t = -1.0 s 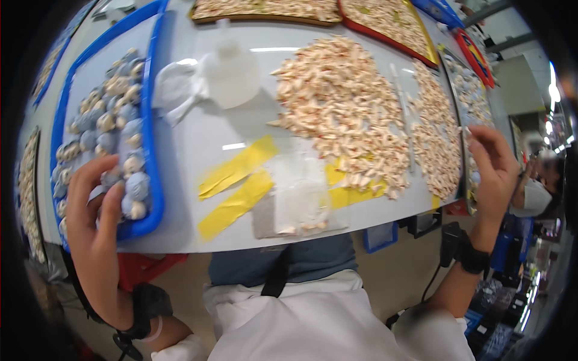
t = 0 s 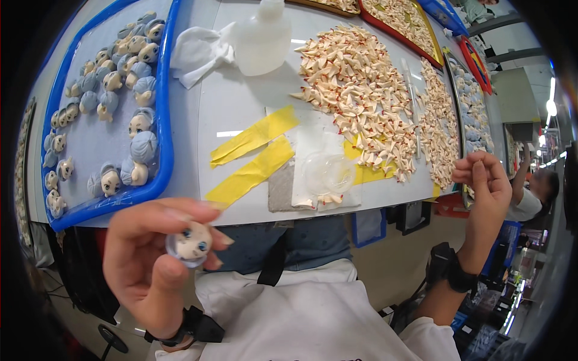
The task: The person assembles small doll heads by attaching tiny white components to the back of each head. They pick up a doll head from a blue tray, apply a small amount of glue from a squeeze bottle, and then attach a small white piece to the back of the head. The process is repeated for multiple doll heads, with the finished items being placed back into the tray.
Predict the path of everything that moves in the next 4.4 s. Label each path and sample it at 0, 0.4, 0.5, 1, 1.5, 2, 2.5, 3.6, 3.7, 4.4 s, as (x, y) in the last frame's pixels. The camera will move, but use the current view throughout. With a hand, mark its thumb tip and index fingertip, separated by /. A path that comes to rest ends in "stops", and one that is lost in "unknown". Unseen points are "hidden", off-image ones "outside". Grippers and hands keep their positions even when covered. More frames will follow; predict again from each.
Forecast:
blue-haired doll head: (190, 244) (252, 241) (254, 238) (248, 228) (261, 238) (305, 260) hidden (257, 241) (257, 241) (247, 244)
small white red-tipped piece: hidden (431, 158) (410, 152) (341, 180) (344, 168) (323, 285) (322, 279) (258, 251) (258, 251) (246, 257)
left hand: (172, 270)/(173, 205) (257, 266)/(237, 209) (249, 255)/(235, 202) (232, 229)/(240, 195) (274, 261)/(261, 205) (321, 296)/(303, 239) (323, 279)/(310, 248) (285, 265)/(252, 212) (285, 266)/(252, 213) (278, 276)/(242, 215)
right hand: (476, 158)/(469, 155) (437, 157)/(442, 146) (419, 154)/(425, 142) (354, 175)/(359, 162) (370, 168)/(378, 154) (325, 283)/(350, 272) (335, 252)/(340, 267) (408, 103)/(411, 95) (410, 103)/(413, 95) (437, 133)/(440, 122)

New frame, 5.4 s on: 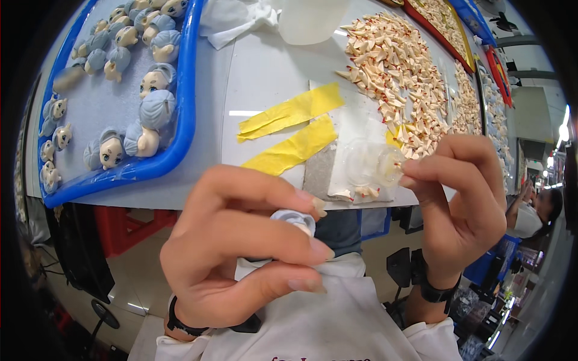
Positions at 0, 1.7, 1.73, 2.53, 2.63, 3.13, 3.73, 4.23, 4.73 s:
blue-haired doll head: (294, 222) (507, 172) (507, 172) hidden hidden hidden hidden hidden hidden
blue-haired doll head: (61, 137) (61, 137) (61, 137) (77, 111) (61, 119) (231, 233) (285, 259) (290, 257) (324, 239)
small white red-tipped piece: hidden hidden hidden hidden hidden hidden (491, 132) (440, 153) (388, 159)
left hand: (313, 286)/(294, 241) (65, 142)/(60, 108) (67, 144)/(62, 110) (86, 118)/(80, 88) (68, 126)/(59, 91) (265, 267)/(211, 186) (305, 289)/(278, 217) (312, 296)/(298, 246) (326, 292)/(325, 214)
right hand: (411, 174)/(422, 164) (503, 171)/(508, 159) (504, 170)/(508, 157) (500, 156)/(503, 152) (512, 158)/(513, 147) (480, 160)/(476, 155) (504, 139)/(500, 121) (440, 157)/(453, 144) (415, 167)/(423, 154)

